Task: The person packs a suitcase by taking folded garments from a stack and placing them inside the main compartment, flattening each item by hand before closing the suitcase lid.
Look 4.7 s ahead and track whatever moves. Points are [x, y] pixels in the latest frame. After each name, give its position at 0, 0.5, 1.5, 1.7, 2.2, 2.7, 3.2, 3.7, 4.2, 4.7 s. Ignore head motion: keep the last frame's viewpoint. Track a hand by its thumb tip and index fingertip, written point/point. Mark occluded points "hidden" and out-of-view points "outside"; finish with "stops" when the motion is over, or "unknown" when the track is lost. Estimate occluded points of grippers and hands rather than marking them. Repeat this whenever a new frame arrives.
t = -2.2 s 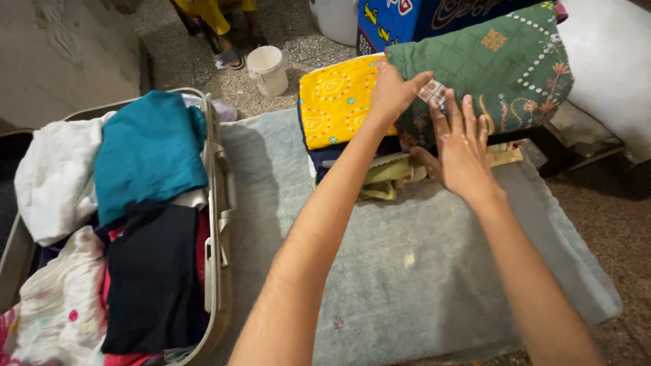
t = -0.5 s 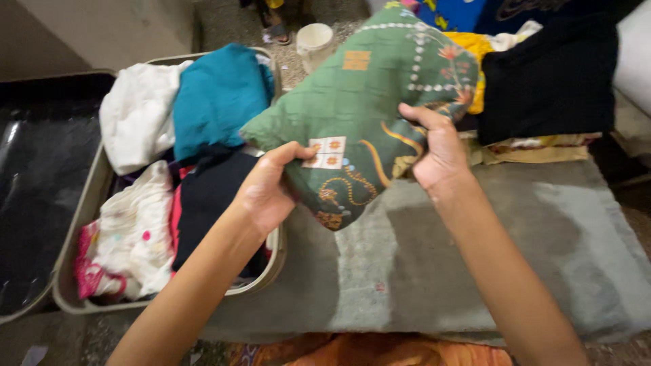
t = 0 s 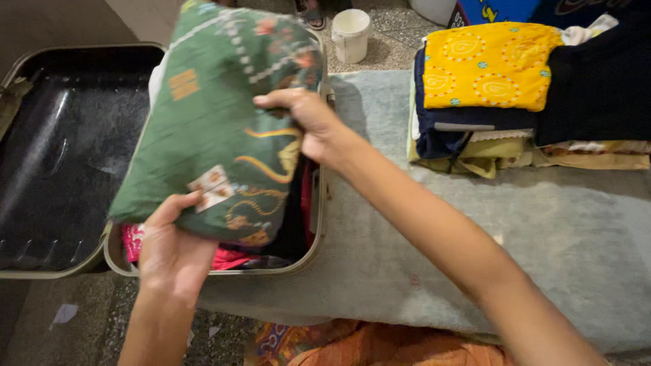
green embroidered garment: [224, 122] [176, 198] [191, 206] [194, 209] [185, 192] [181, 195] [176, 203] stops
left hand: [193, 194]/[207, 177] [166, 239]/[174, 227] [203, 159]/[179, 136] [207, 160]/[186, 138] [201, 247]/[158, 209] [206, 246]/[159, 205] [256, 252]/[235, 228] [392, 256]/[389, 209] [435, 261]/[423, 221] [433, 263]/[422, 224]
right hand: [260, 101]/[257, 98] [197, 160]/[221, 105] [213, 229]/[206, 165] [211, 229]/[211, 162] [212, 229]/[199, 158] [215, 223]/[205, 155] [254, 225]/[239, 189] [387, 174]/[385, 139] [522, 133]/[592, 85] [561, 114]/[596, 85]

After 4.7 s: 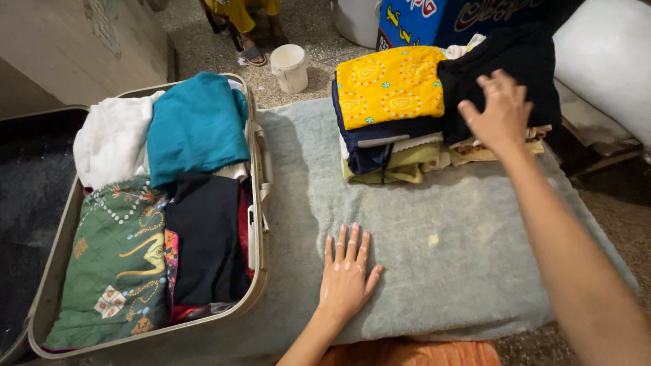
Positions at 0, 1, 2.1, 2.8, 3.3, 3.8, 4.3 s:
folded black garment: [500, 83] [498, 83] [427, 74] [338, 213] [345, 182] [199, 176] [96, 221]
left hand: [380, 268]/[364, 233] [382, 267]/[366, 233] [357, 189]/[366, 180] [320, 214]/[341, 207] [317, 223]/[309, 200] [119, 222]/[141, 196] [14, 273]/[4, 257]
right hand: [462, 109]/[482, 81] [519, 88]/[531, 69] [446, 116]/[422, 93] [381, 219]/[364, 235] [423, 153]/[370, 146] [202, 165]/[211, 128] [129, 193]/[150, 149]

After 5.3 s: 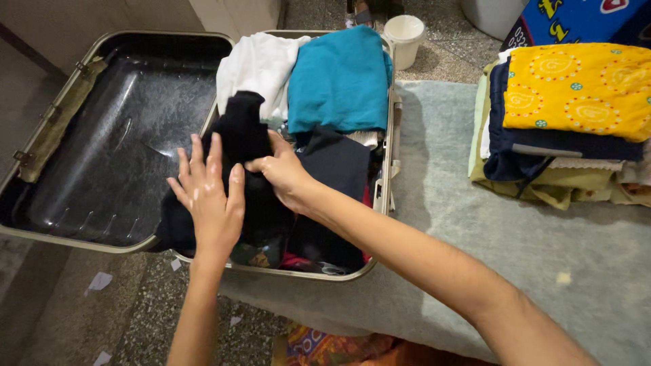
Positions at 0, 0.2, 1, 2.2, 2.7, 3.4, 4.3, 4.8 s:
folded black garment: [232, 183] [235, 192] [242, 189] stops
left hand: [241, 172]/[218, 143] [247, 183]/[227, 154] [268, 200]/[228, 168] [366, 266]/[352, 237] [330, 233]/[331, 214] [262, 279]/[236, 259] [251, 272]/[252, 266] [271, 296]/[256, 286]
right hand: [252, 167]/[251, 134] [266, 175]/[257, 118] [276, 197]/[261, 134] [353, 209]/[368, 194] [360, 187]/[362, 164] [364, 172]/[393, 138] [376, 173]/[394, 134] [387, 184]/[404, 143]

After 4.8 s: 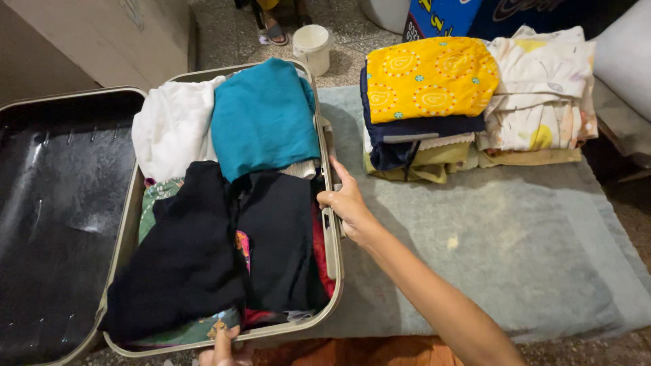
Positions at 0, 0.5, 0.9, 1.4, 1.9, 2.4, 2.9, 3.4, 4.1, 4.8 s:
yellow patterned garment: [430, 78] [430, 78] [430, 78] [431, 70] [363, 49] [271, 114] [277, 128] [278, 127] [276, 127] [273, 124]
left hand: [242, 331]/[223, 328] outside/[363, 338] [372, 201]/[378, 164] [290, 142]/[265, 109] [280, 127]/[259, 102] [228, 103]/[198, 87] [269, 99]/[255, 77] [260, 98]/[249, 80] [254, 105]/[227, 95] [250, 106]/[223, 96]
right hand: [320, 200]/[328, 157] [379, 161]/[379, 142] [414, 126]/[412, 82] [427, 91]/[416, 69] [424, 0]/[427, 3] [300, 61]/[321, 41] [268, 124]/[273, 72] [266, 121]/[276, 77] [270, 120]/[264, 88] [262, 123]/[260, 88]

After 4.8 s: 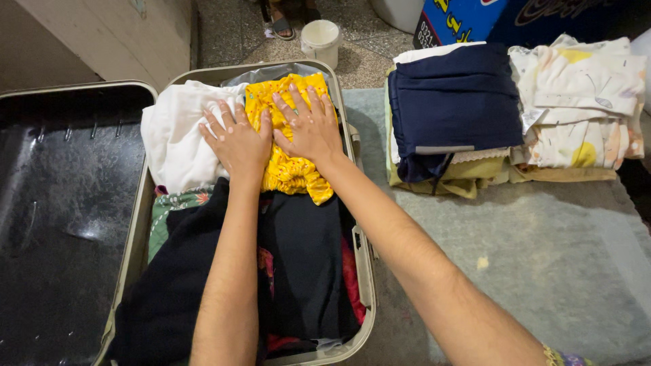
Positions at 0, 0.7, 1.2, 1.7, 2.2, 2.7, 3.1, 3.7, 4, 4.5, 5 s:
navy blue garment: [456, 102] [456, 102] [456, 102] [456, 102] [456, 102] [456, 102] [454, 94] [462, 102] [446, 98] [418, 85] [375, 70]
left hand: [264, 115]/[235, 103] [265, 115]/[235, 103] [264, 115]/[235, 103] [261, 113]/[232, 102] [414, 127]/[409, 77] [466, 138]/[480, 95] [460, 103]/[454, 86] [511, 143]/[522, 86] [495, 96]/[489, 75] [386, 70]/[396, 64] [290, 74]/[314, 49]
right hand: [277, 134]/[276, 95] [277, 134]/[277, 96] [278, 133]/[277, 95] [300, 166]/[294, 139] [402, 228]/[412, 193] [407, 229]/[415, 200] [406, 229]/[414, 201] [411, 230]/[415, 204] [414, 227]/[418, 205] [476, 163]/[459, 150] [432, 116]/[397, 108]

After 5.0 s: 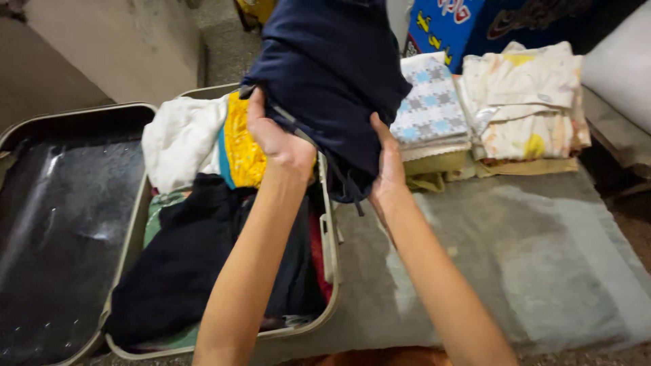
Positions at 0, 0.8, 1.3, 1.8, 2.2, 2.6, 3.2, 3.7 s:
navy blue garment: [325, 81] [182, 131] [195, 141] [211, 146] [213, 148] [214, 149] [217, 148] [211, 151]
left hand: [258, 89]/[276, 68] [89, 148]/[116, 132] [138, 160]/[123, 143] [190, 123]/[167, 111] [190, 130]/[168, 121] [192, 127]/[169, 125] [187, 122]/[178, 124] [185, 147]/[162, 137]
right hand: [375, 115]/[352, 113] [220, 128]/[223, 107] [230, 128]/[243, 84] [211, 166]/[214, 102] [211, 164]/[217, 109] [207, 153]/[217, 109] stops

